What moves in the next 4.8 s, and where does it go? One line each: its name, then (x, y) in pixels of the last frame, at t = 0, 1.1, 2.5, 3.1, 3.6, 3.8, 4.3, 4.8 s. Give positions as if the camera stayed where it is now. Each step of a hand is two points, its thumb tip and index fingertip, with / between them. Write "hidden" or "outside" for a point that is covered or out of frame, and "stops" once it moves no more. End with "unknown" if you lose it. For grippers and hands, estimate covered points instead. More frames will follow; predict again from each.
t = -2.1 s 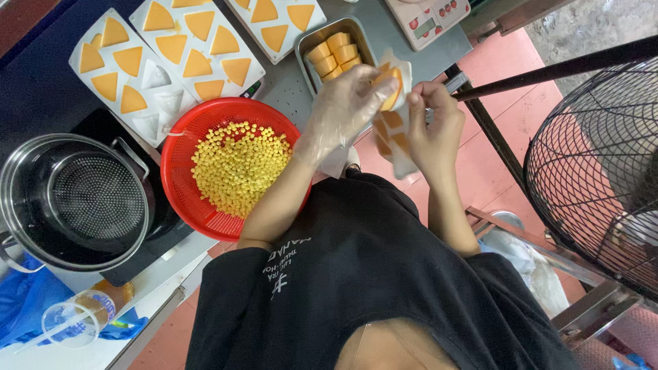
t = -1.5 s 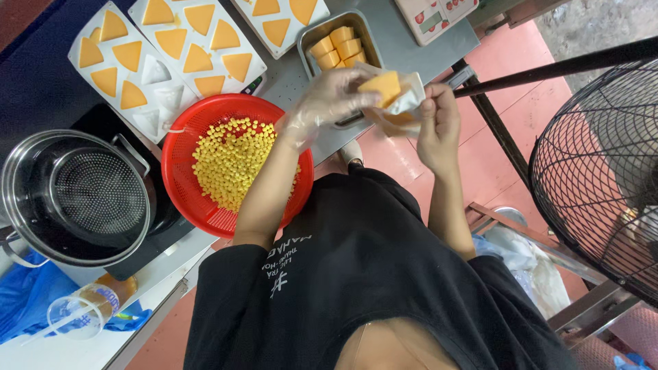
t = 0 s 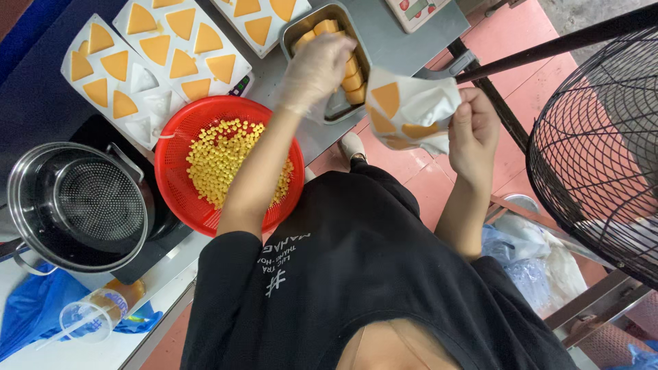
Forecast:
white silicone wedge mold: (413, 111) (363, 129) (351, 96) (391, 117) (434, 116) (426, 119) (402, 116) (370, 129)
orange jelly wedge: (387, 99) (330, 118) (316, 67) (320, 89) (318, 65) (321, 67) (321, 67) hidden
orange jelly wedge: hidden hidden hidden hidden hidden hidden (391, 101) (373, 118)
left hand: (350, 47)/(356, 42) (328, 89)/(332, 90) (337, 72)/(322, 44) (331, 92)/(322, 80) (335, 75)/(340, 69) (340, 83)/(344, 81) (355, 83)/(371, 79) (350, 91)/(360, 96)
right hand: (464, 102)/(452, 103) (387, 103)/(383, 92) (363, 99)/(350, 85) (433, 123)/(422, 95) (478, 126)/(468, 91) (469, 128)/(458, 98) (457, 117)/(441, 92) (422, 99)/(401, 99)

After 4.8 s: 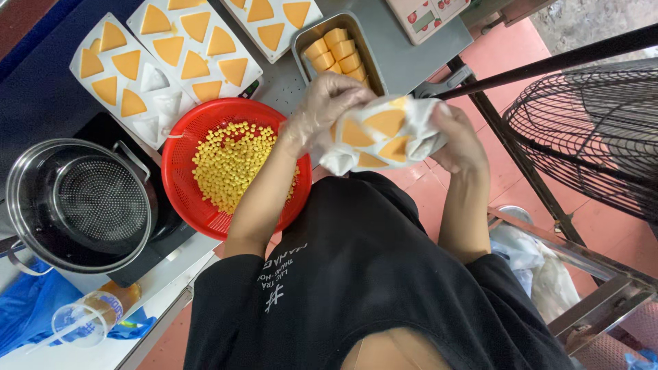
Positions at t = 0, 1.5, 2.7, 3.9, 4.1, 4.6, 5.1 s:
white silicone wedge mold: (382, 134) (390, 156) (438, 137) (364, 101) (361, 99) (391, 108) (417, 122)
orange jelly wedge: (387, 122) (363, 124) hidden hidden hidden hidden (347, 106)
orange jelly wedge: hidden hidden (423, 123) (349, 77) (344, 76) (359, 110) (367, 137)
left hand: (366, 95)/(375, 101) (365, 136)/(381, 119) (341, 118)/(351, 114) (329, 57)/(337, 52) (329, 58)/(338, 53) (357, 93)/(358, 98) (357, 130)/(373, 115)
right hand: (435, 105)/(413, 105) (436, 111)/(415, 105) (504, 113)/(477, 102) (414, 130)/(402, 124) (405, 126)/(400, 111) (397, 137)/(390, 112) (436, 157)/(416, 112)

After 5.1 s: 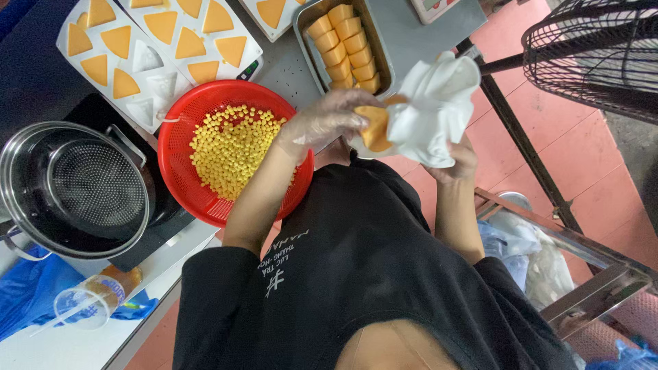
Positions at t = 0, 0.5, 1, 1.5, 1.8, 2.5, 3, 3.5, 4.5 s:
white silicone wedge mold: (427, 111) (462, 102) (458, 112) (448, 120) (433, 127) (428, 111) (390, 96) (375, 90) (395, 133)
orange jelly wedge: (374, 127) (333, 18) (331, 17) stops
orange jelly wedge: hidden hidden hidden (420, 111) (395, 112) (390, 106) (382, 73) (375, 76) (365, 104)
orange jelly wedge: hidden hidden hidden (413, 160) (403, 162) (407, 150) (417, 114) (408, 114) (400, 148)
orange jelly wedge: hidden hidden hidden (395, 110) (367, 112) (355, 124) (350, 105) (339, 103) (351, 141)
left hand: (364, 119)/(381, 103) (337, 27)/outside (327, 8)/outside (389, 50)/(400, 56) (370, 98)/(394, 82) (372, 102)/(380, 84) (363, 75)/(370, 68) (339, 66)/(347, 65) (364, 118)/(382, 78)
right hand: (445, 149)/(426, 100) (478, 137)/(469, 96) (478, 152)/(463, 106) (479, 137)/(466, 83) (476, 130)/(457, 76) (515, 133)/(474, 69) (447, 91)/(415, 70) (425, 82)/(399, 68) (423, 125)/(402, 96)

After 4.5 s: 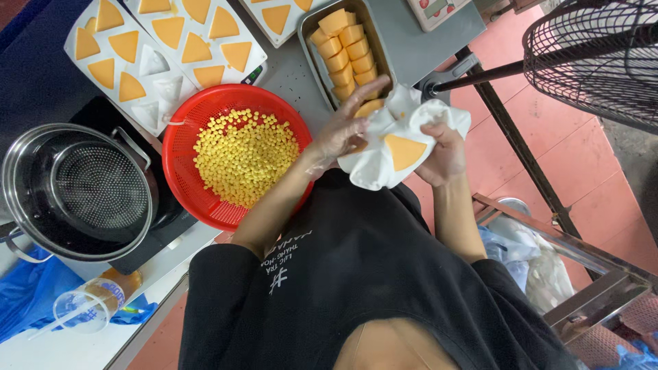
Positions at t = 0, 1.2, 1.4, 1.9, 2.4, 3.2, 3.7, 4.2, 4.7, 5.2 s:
white silicone wedge mold: (399, 136) (429, 101) (423, 100) (413, 110) (405, 92) (395, 102) (390, 120) (392, 131) (393, 132) (401, 133)
orange jelly wedge: (369, 108) (344, 40) stops
orange jelly wedge: (404, 151) (412, 110) (400, 117) (388, 125) (387, 117) (377, 94) (384, 98) (380, 94) (353, 68) hidden
left hand: (369, 121)/(386, 83) (393, 94)/(401, 82) (385, 108)/(383, 108) (367, 121)/(357, 123) (373, 124)/(363, 109) (377, 106)/(374, 76) (379, 106)/(386, 86) (384, 121)/(385, 74) (360, 79)/(354, 60) (362, 49)/(360, 22)
right hand: (426, 128)/(406, 100) (441, 104)/(428, 93) (428, 106)/(425, 91) (423, 114)/(414, 98) (426, 102)/(411, 94) (389, 117)/(396, 113) (410, 110)/(408, 115) (414, 119)/(405, 121) (430, 126)/(427, 131) (441, 129)/(440, 134)

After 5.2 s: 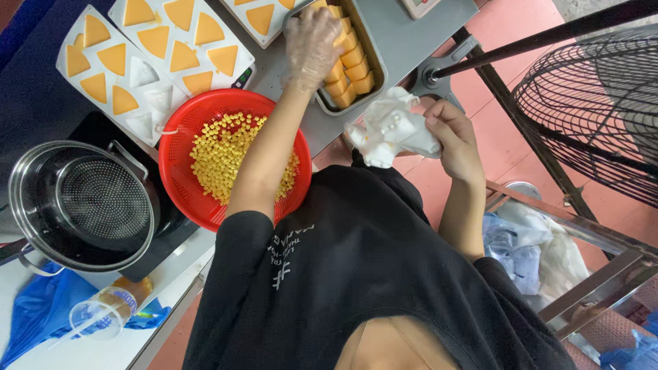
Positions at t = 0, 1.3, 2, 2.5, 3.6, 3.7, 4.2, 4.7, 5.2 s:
white silicone wedge mold: (391, 127) (395, 79) (386, 59) (403, 92) (413, 116) (415, 116) (405, 102) (440, 79) outside
orange jelly wedge: hidden (377, 122) (389, 105) (390, 102) (388, 112) (390, 111) (377, 91) hidden hidden
left hand: (347, 45)/(342, 17) (353, 63)/(369, 60) (330, 66)/(348, 51) (347, 89)/(339, 99) (384, 123)/(385, 105) (392, 127)/(387, 106) (375, 84)/(373, 73) (361, 46)/(349, 15) (364, 43)/outside
right hand: (431, 121)/(430, 126) (406, 115)/(427, 68) (421, 100)/(397, 85) (417, 109)/(400, 99) (415, 126)/(399, 125) (424, 129)/(406, 120) (418, 110)/(399, 99) (464, 80)/(445, 73) outside

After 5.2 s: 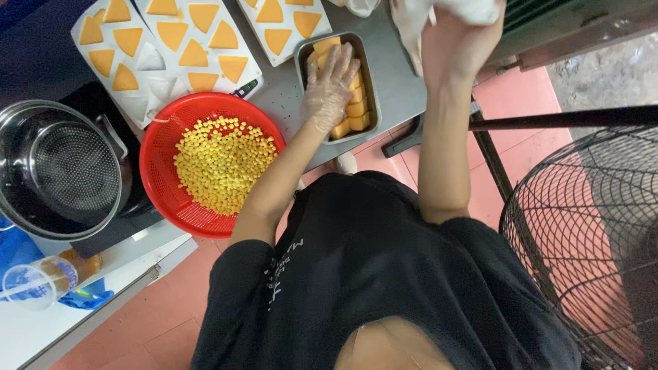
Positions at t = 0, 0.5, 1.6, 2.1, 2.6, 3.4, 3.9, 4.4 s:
white silicone wedge mold: (452, 12) (357, 8) hidden hidden hidden hidden hidden hidden
left hand: (362, 87)/(371, 36) (359, 92)/(373, 39) (336, 55)/(307, 42) (335, 56)/(297, 39) (331, 62)/(304, 48) (357, 62)/(338, 12) (338, 115)/(346, 108) (335, 105)/(333, 106)

